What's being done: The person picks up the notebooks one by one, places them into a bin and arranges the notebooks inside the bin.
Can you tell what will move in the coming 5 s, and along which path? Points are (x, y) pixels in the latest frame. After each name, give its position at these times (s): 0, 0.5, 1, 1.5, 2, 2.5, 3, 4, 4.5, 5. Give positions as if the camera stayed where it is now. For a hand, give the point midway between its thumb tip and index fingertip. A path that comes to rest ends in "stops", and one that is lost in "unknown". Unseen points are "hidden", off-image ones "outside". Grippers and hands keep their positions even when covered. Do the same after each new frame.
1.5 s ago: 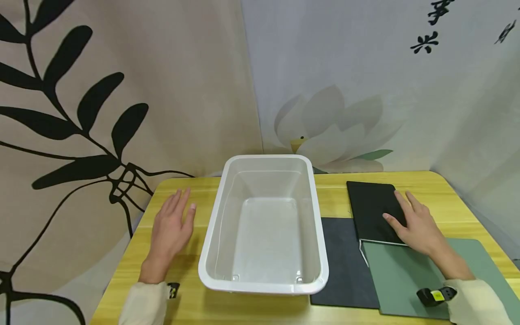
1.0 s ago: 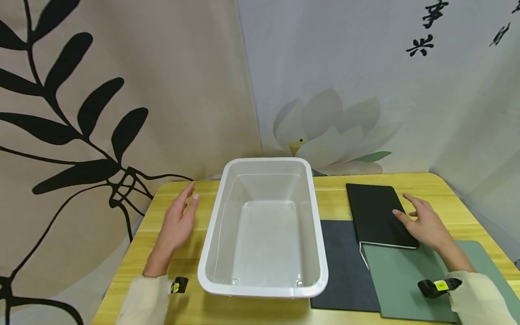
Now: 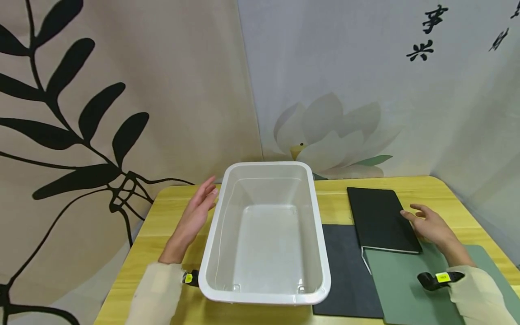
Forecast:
left hand: (212, 183) (220, 178) (230, 182) (231, 188) stops
right hand: (402, 208) (398, 208) (394, 209) (391, 210) (388, 207) (387, 207) (384, 205) (386, 200) (382, 198) (384, 195)

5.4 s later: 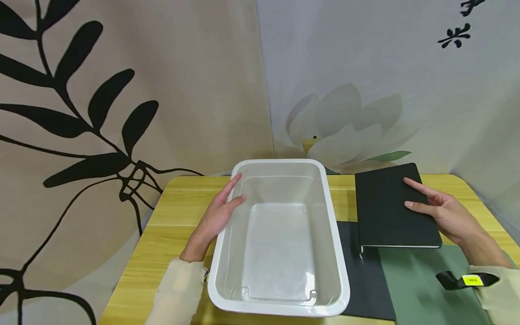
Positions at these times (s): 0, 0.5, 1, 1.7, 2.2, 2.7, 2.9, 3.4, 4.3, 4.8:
black hardcover notebook: (394, 207) (394, 205) (395, 204) (396, 200) (396, 198) (397, 196) (396, 195) (395, 191) (373, 188) (360, 184)
right hand: (400, 191) (402, 187) (404, 186) (405, 182) (406, 179) (408, 176) (408, 174) (406, 170) (386, 165) (371, 160)

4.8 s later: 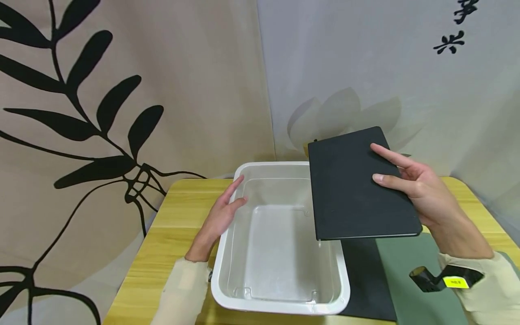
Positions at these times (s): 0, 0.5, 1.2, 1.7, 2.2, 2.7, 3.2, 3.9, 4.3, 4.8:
black hardcover notebook: (358, 185) (344, 187) (330, 189) (320, 191) (313, 192) (304, 194) (294, 198) (284, 206) (277, 210) (269, 215)
right hand: (368, 162) (352, 162) (334, 164) (324, 166) (316, 166) (305, 167) (295, 172) (283, 181) (276, 185) (268, 191)

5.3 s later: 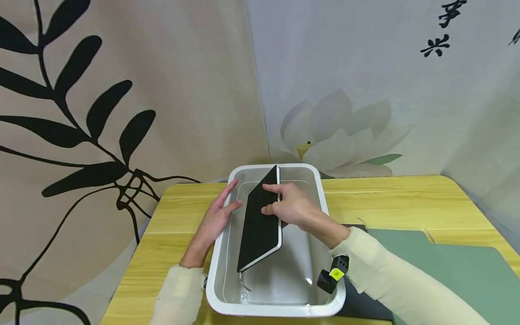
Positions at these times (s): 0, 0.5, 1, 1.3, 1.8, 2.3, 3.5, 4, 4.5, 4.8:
black hardcover notebook: (261, 218) (257, 225) (258, 230) (259, 231) (259, 233) (257, 234) (257, 240) stops
right hand: (256, 198) (252, 207) (253, 210) (253, 212) (253, 214) (251, 216) (249, 226) (250, 228) (252, 228) (255, 229)

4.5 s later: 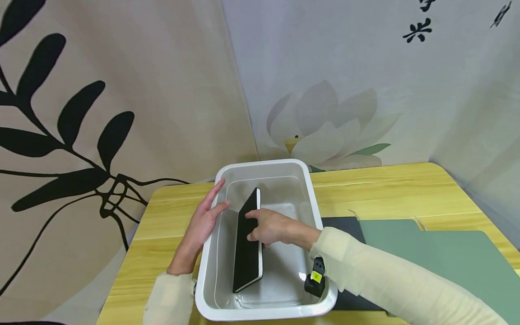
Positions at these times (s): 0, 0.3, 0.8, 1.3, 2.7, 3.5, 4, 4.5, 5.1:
black hardcover notebook: (249, 241) (251, 241) (254, 241) (254, 241) (260, 244) (261, 245) (262, 245) (263, 246) (265, 251)
right hand: (241, 228) (244, 229) (244, 230) (245, 233) (250, 231) stops

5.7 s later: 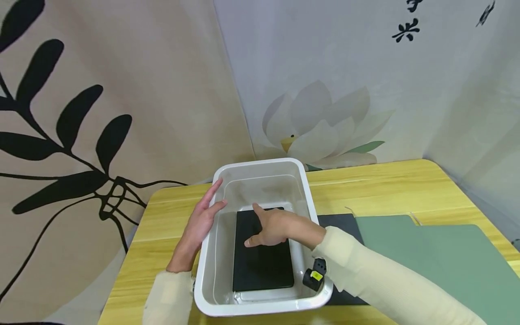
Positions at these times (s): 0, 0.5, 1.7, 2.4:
right hand: (245, 223) (243, 215) (294, 207) (352, 214)

